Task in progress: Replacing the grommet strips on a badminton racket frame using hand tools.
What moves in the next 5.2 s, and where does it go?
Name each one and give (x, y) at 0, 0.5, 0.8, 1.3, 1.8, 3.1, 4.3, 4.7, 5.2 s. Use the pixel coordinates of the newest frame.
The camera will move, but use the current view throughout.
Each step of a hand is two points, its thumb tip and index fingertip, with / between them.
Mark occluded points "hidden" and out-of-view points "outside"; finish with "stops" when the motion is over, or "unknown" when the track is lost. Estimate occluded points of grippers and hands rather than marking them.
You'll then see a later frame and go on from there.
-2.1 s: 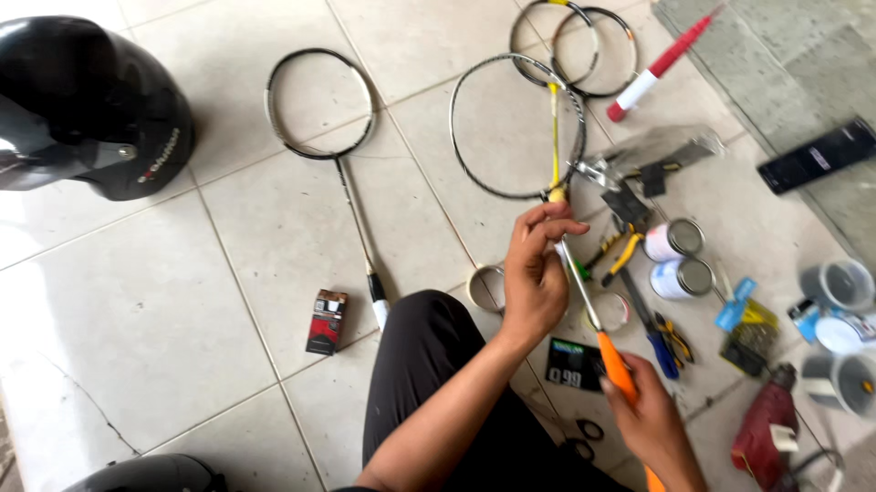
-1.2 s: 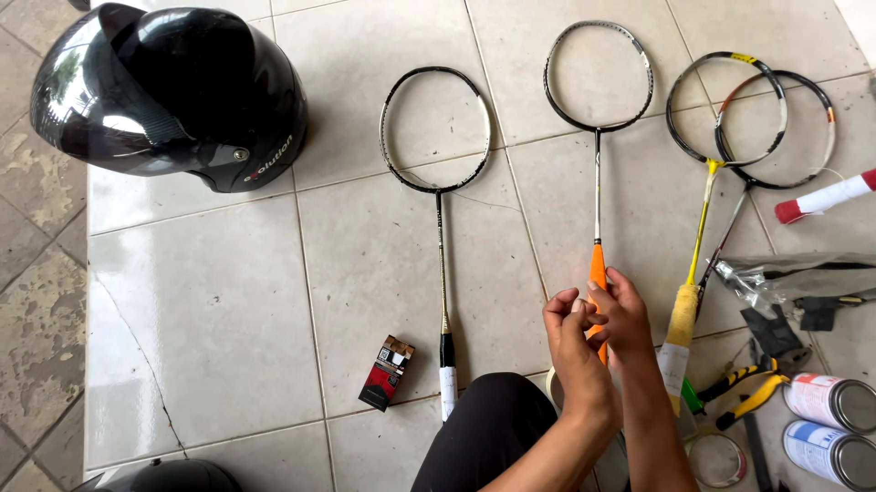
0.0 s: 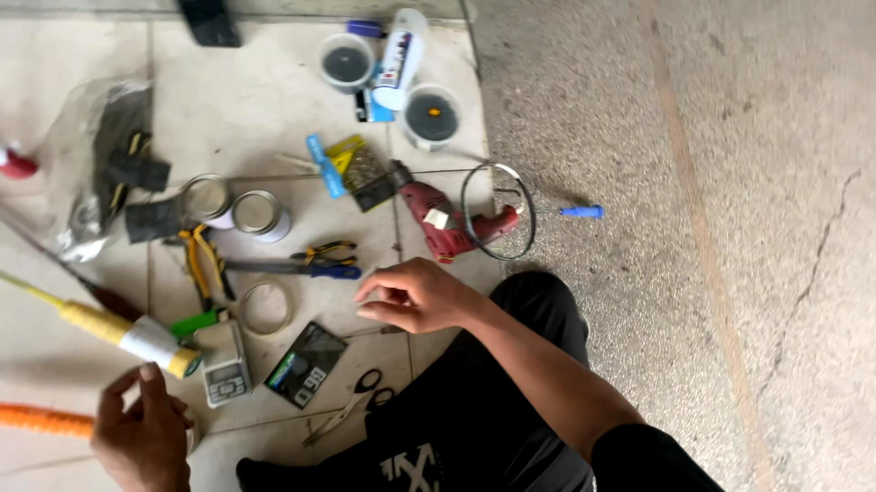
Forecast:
black-handled scissors: (353, 402) (353, 402) (353, 402) (353, 402) (502, 349) (495, 351) stops
bundle of thin black strips: hidden hidden hidden hidden hidden (477, 64) (480, 62) (475, 43) (562, 281)
clear plastic bag of black strips: (96, 164) (96, 164) (96, 164) (96, 164) (96, 164) (491, 63) (496, 59) (478, 78) (478, 78)
cigarette: (367, 277) (559, 219) (650, 263) (765, 350) stops
left hand: (148, 365)/(152, 371) (190, 363)/(210, 350) (327, 261)/(323, 220) (428, 224)/(436, 223) (447, 155)/(444, 136) (450, 79)/(450, 77) (439, 89)/(449, 95) (443, 56)/(451, 49) (560, 268)/(570, 270)
right hand: (363, 315)/(360, 305) (551, 219)/(547, 219) (625, 260)/(635, 252) (522, 359)/(526, 334) (514, 361)/(523, 351) (498, 359)/(517, 351) (512, 360)/(522, 349) (513, 362)/(521, 349) (631, 242)/(570, 231)

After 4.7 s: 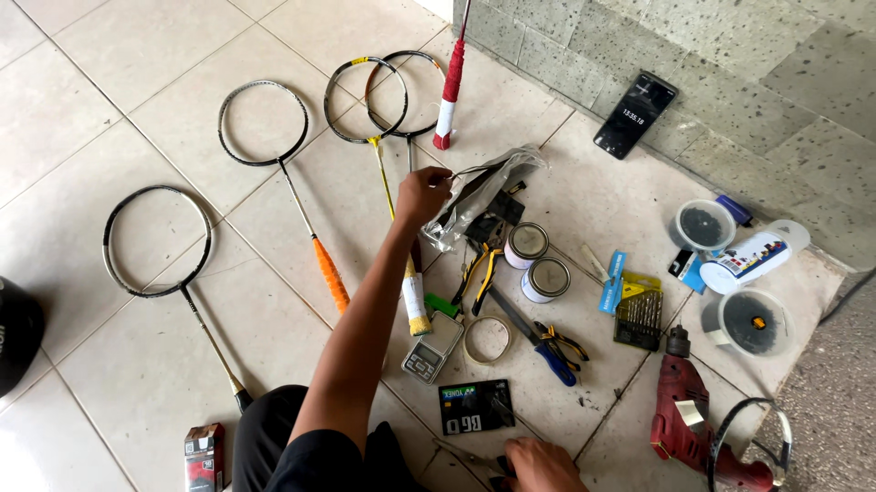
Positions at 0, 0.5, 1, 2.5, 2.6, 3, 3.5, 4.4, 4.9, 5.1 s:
bundle of thin black strips: (472, 172) (541, 408) (566, 405) (381, 318) (372, 311) (373, 289) (473, 360) (548, 461) (556, 457) (559, 458)
left hand: (444, 182)/(452, 176) (537, 396)/(546, 400) (540, 405)/(557, 391) (371, 281)/(385, 267) (360, 274)/(372, 262) (361, 263)/(369, 255) (483, 358)/(494, 348) (565, 463)/(577, 460) (571, 487)/(571, 463) (540, 459)/(560, 477)
right hand: (507, 483)/(516, 468) (609, 372)/(551, 353) (548, 454)/(522, 454) (516, 268)/(490, 272) (493, 239)/(469, 242) (475, 166)/(473, 193) (484, 327)/(487, 311) (548, 452)/(540, 435) (556, 439)/(548, 428) (566, 442)/(556, 429)

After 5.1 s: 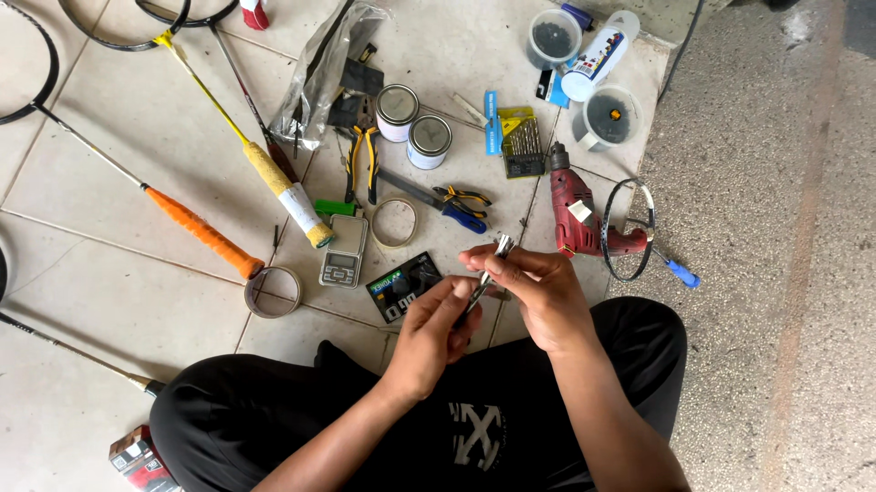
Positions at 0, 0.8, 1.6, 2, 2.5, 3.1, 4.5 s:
bundle of thin black strips: (483, 282) (502, 284) (498, 284) (499, 286) (500, 282) (501, 289) (475, 315)
left hand: (468, 290)/(490, 297) (486, 306)/(491, 323) (488, 296)/(496, 323) (485, 305)/(493, 326) (477, 298)/(500, 328) (489, 304)/(504, 316) (477, 342)/(478, 265)
right hand: (484, 263)/(473, 258) (493, 291)/(483, 287) (484, 280)/(478, 283) (484, 280)/(479, 286) (497, 273)/(493, 282) (518, 258)/(510, 272) (467, 302)/(474, 329)

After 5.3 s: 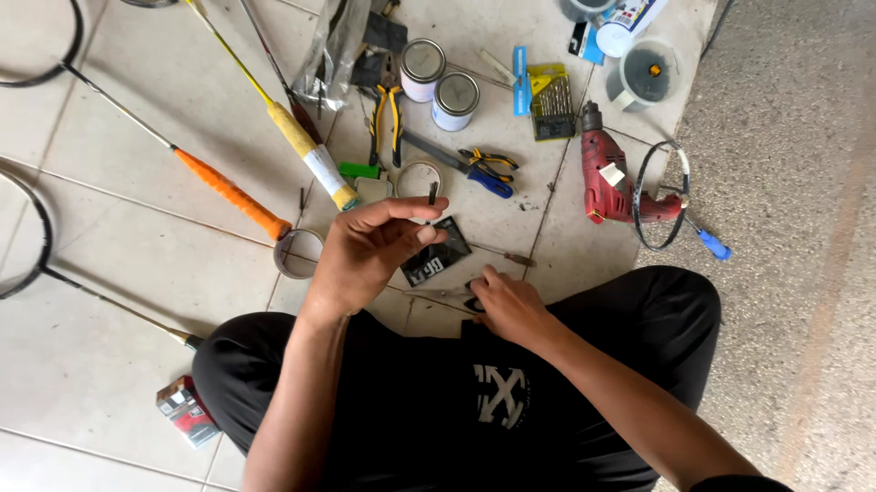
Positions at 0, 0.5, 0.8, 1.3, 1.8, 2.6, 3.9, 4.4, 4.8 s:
black-handled scissors: (463, 292) (476, 293) (573, 282) (602, 278) (579, 266) (582, 263) (574, 262) stops
bundle of thin black strips: (428, 225) (458, 248) (467, 249) (489, 261) (517, 262) (525, 263) (519, 265) stops
left hand: (436, 236)/(441, 217) (467, 252)/(482, 234) (473, 254)/(487, 223) (500, 278)/(510, 231) (523, 288)/(535, 245) (531, 288)/(542, 247) (523, 287)/(535, 251) stops
right hand: (481, 310)/(477, 290) (486, 290)/(489, 281) (572, 302)/(561, 293) (605, 329)/(609, 298) (572, 329)/(580, 300) (570, 325)/(580, 299) (572, 326)/(588, 296) stops

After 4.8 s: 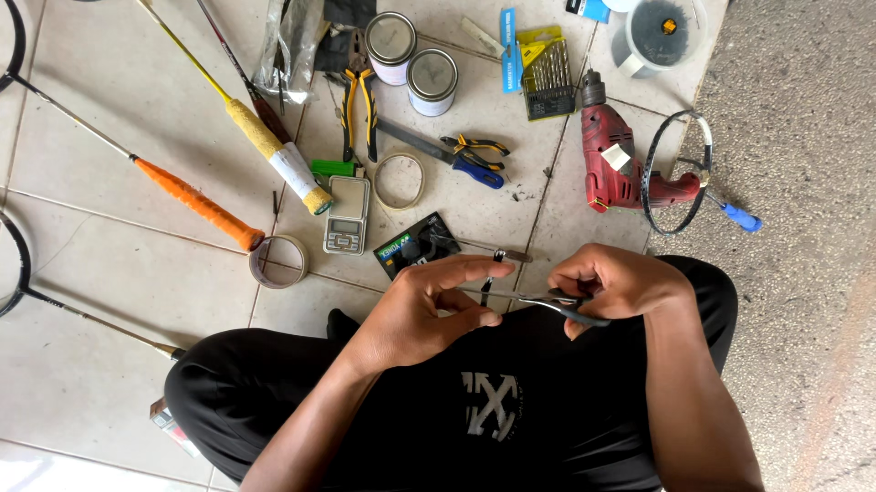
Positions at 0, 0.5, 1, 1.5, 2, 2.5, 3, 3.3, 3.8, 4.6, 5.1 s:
black-handled scissors: (539, 299) (526, 249) (513, 262) (492, 263) (442, 266) stops
bundle of thin black strips: (487, 288) (462, 286) (460, 296) (454, 284) (465, 293) (491, 290) (493, 303) (497, 299) (496, 286) (494, 276) (488, 306)
left hand: (491, 316)/(507, 270) (470, 300)/(478, 238) (469, 310)/(475, 243) (459, 311)/(461, 237) (469, 320)/(480, 250) (477, 268)/(468, 260) (495, 301)/(465, 274) (484, 284)/(500, 275) (485, 281)/(500, 270) (488, 281)/(498, 277) (503, 290)/(516, 299)
right hand: (558, 335)/(583, 302) (544, 264)/(561, 253) (543, 274)/(543, 269) (476, 289)/(458, 274) (476, 297)/(467, 289) (511, 292)/(509, 284) (509, 292)/(504, 288) (519, 294)/(512, 287) (510, 284)/(505, 273) (496, 276)/(495, 259) (503, 290)/(492, 278)

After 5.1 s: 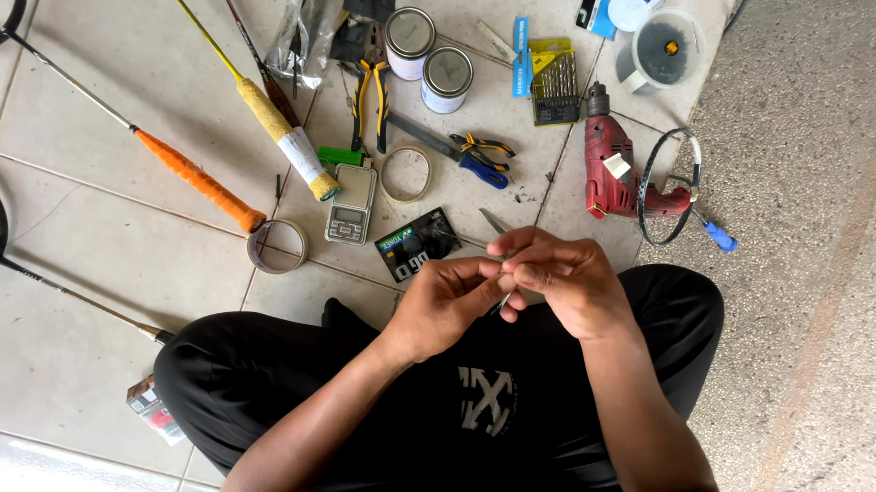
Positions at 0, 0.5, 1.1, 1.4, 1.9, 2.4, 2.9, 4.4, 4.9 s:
black-handled scissors: (495, 225) (495, 225) (495, 225) (525, 256) (528, 297) (529, 300) (536, 292) (519, 297) (503, 253)
bundle of thin black strips: (502, 294) (511, 279) (475, 260) (463, 231) (468, 260) (483, 285) (498, 322) (488, 311) (441, 258)
left hand: (520, 277)/(531, 288) (520, 286)/(513, 268) (472, 237)/(488, 232) (463, 241)/(478, 216) (475, 276)/(481, 227) (485, 305)/(504, 253) (503, 330)/(524, 279) (494, 322)/(519, 267) (445, 251)/(442, 183)
right hand: (517, 280)/(507, 268) (510, 255)/(514, 251) (540, 256)/(549, 243) (533, 276)/(544, 262) (589, 295)/(571, 283) (577, 356)/(552, 318) (577, 369)/(541, 324) (561, 354)/(559, 323) (518, 284)/(537, 278)

